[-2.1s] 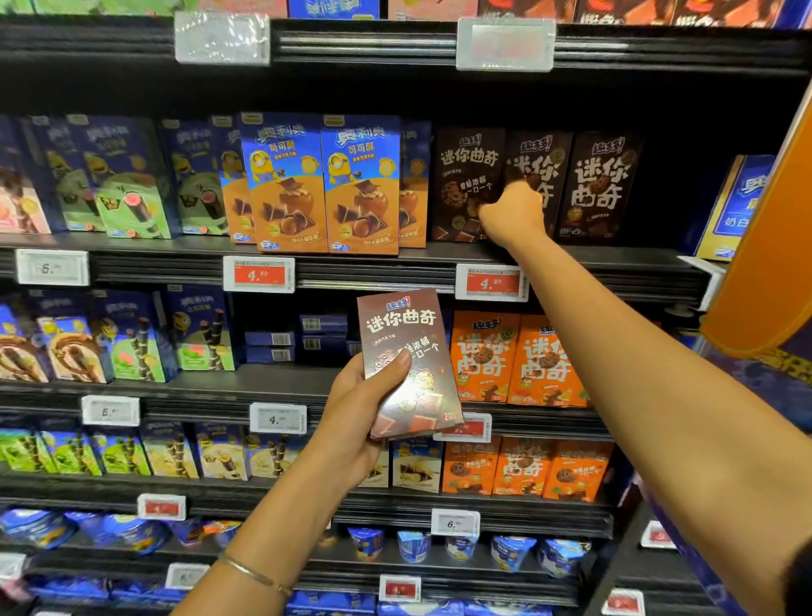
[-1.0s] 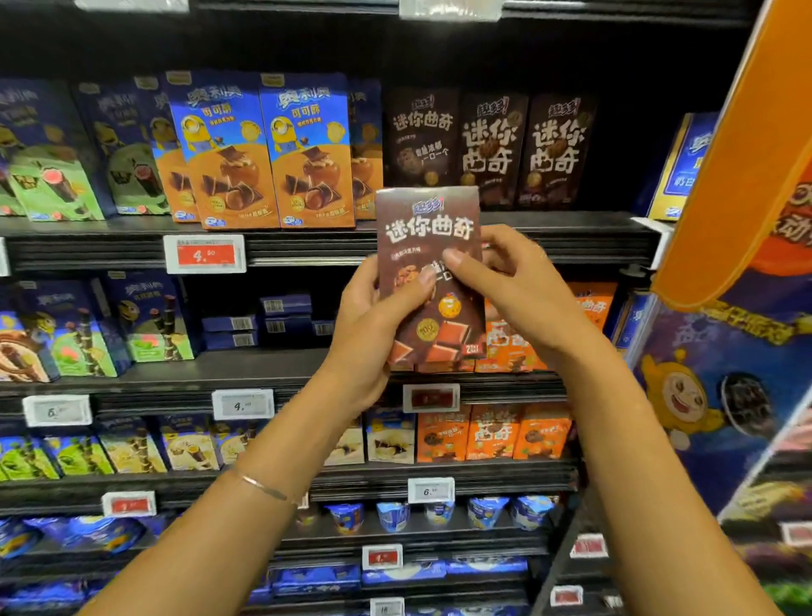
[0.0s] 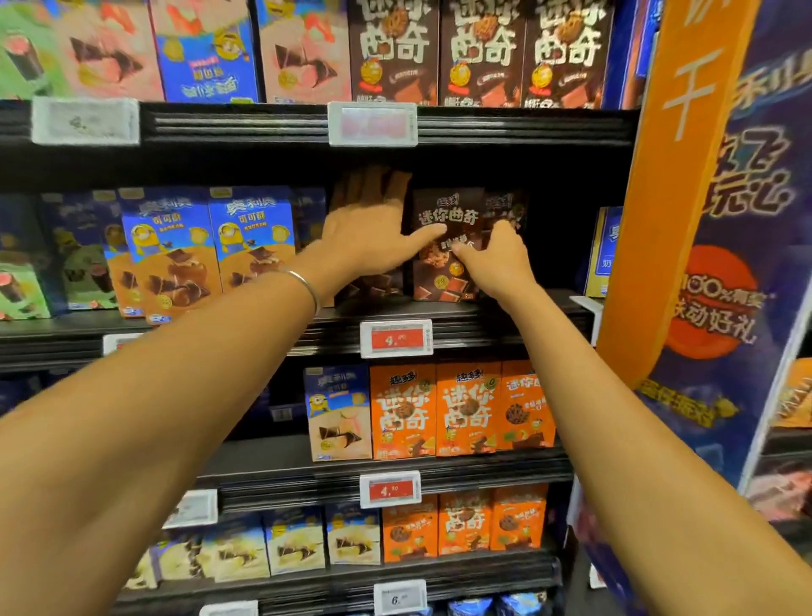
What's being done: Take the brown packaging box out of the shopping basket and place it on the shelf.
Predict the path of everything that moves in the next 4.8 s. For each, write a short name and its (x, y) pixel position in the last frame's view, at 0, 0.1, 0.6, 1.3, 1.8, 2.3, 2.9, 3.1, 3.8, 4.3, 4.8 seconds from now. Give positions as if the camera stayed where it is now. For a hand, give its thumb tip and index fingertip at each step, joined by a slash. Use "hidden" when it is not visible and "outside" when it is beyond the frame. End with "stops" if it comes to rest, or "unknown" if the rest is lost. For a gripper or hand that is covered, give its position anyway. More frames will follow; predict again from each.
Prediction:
brown mini cookie box: (447, 245) (445, 245) (440, 244) (440, 245) (441, 245) (443, 244) (431, 286) hidden hidden hidden hidden
left hand: (444, 226)/(403, 172) (450, 219)/(410, 167) (454, 216)/(421, 178) (449, 214)/(423, 175) (449, 214)/(421, 179) (452, 215)/(418, 170) (339, 334)/(346, 310) outside outside outside outside
right hand: (454, 241)/(483, 234) (452, 240)/(479, 236) (447, 241)/(469, 249) (450, 248)/(464, 250) (494, 235)/(515, 241) (512, 230)/(521, 235) (492, 325)/(462, 307) (346, 549)/(331, 547) outside outside outside

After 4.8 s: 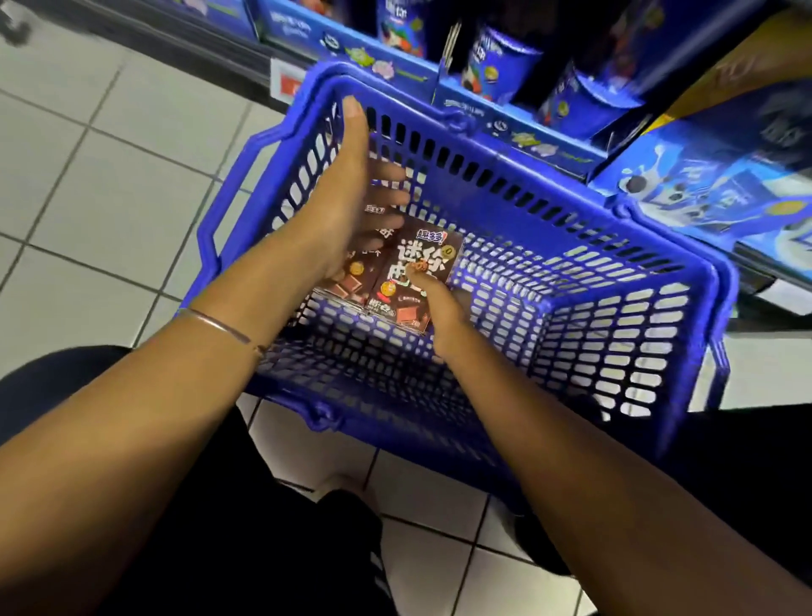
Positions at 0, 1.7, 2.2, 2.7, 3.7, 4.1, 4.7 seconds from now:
brown mini cookie box: (354, 269) (338, 273) (339, 274) (447, 265) hidden hidden hidden
brown mini cookie box: (415, 274) hidden hidden (410, 76) hidden hidden hidden
right hand: (403, 267)/(422, 283) (337, 258)/(360, 275) (326, 261)/(349, 272) (426, 285)/(421, 283) unknown

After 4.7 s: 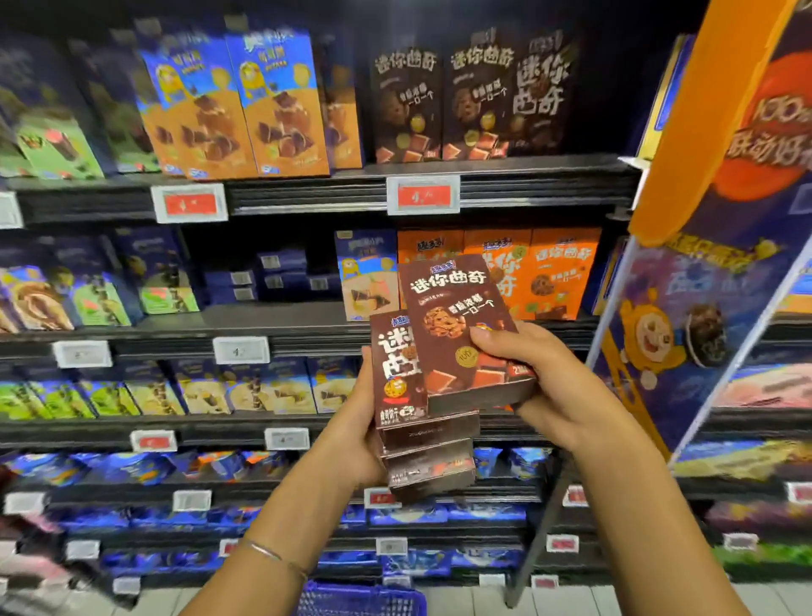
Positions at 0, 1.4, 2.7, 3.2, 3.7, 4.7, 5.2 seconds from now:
brown mini cookie box: (462, 328) (574, 79) (541, 62) stops
brown mini cookie box: (396, 368) (437, 298) (421, 295) (404, 320) (403, 143) (403, 94) (396, 89)
brown mini cookie box: (429, 467) (446, 385) (430, 385) (414, 391) (377, 341) (371, 352) (366, 354)
brown mini cookie box: (434, 489) (450, 416) (434, 414) (406, 412) (387, 414) (376, 424) (372, 428)
left hand: (394, 344)/(439, 390) (416, 282)/(452, 337) (394, 277)/(436, 329) (352, 292)/(402, 324) (334, 292)/(379, 321) (329, 302)/(372, 330) (324, 303)/(366, 331)
right hand: (470, 342)/(454, 332) (577, 113)/(613, 86) (551, 94)/(593, 73) (404, 303)/(418, 305) (423, 147)/(445, 128) (417, 91)/(447, 79) (417, 90)/(458, 72)

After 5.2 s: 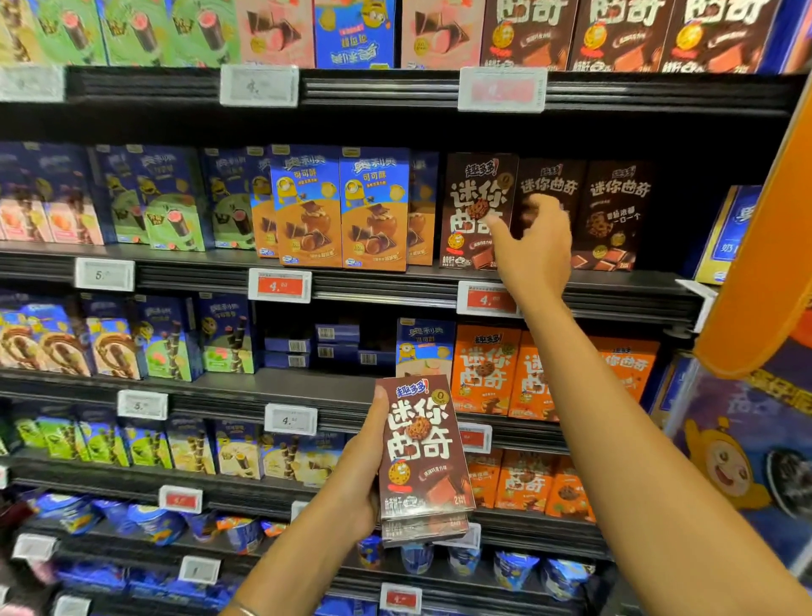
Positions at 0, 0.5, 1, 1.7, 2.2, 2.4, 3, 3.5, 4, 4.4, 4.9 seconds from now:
brown mini cookie box: (477, 211) (477, 211) (477, 211) (477, 211) (477, 211) (477, 211) (477, 211) (477, 211) (477, 211) (477, 233) (478, 232)
brown mini cookie box: (422, 446) (425, 446) (438, 450) (588, 221) (557, 215) (552, 215) stops
brown mini cookie box: (425, 530) (426, 528) (431, 532) (429, 464) (438, 461) (437, 464) (448, 461) (518, 351) (651, 217) (633, 220) (623, 219)
left hand: (389, 392)/(423, 421) (391, 393)/(426, 420) (382, 400)/(429, 425) (393, 407)/(420, 430) (400, 402)/(428, 424) (400, 404)/(428, 425) (412, 398)/(437, 418) (476, 287)/(501, 301) (556, 199)/(517, 151) (561, 191)/(531, 122) (564, 195)/(524, 145)
right hand: (495, 212)/(530, 199) (434, 427)/(446, 428) (449, 432)/(454, 442) (606, 223)/(606, 223) (574, 206)/(583, 206) (568, 206)/(570, 210) (589, 240)/(600, 231) (532, 356)/(557, 325) (665, 223)/(677, 203) (651, 221)/(656, 214) (616, 205)/(627, 211)

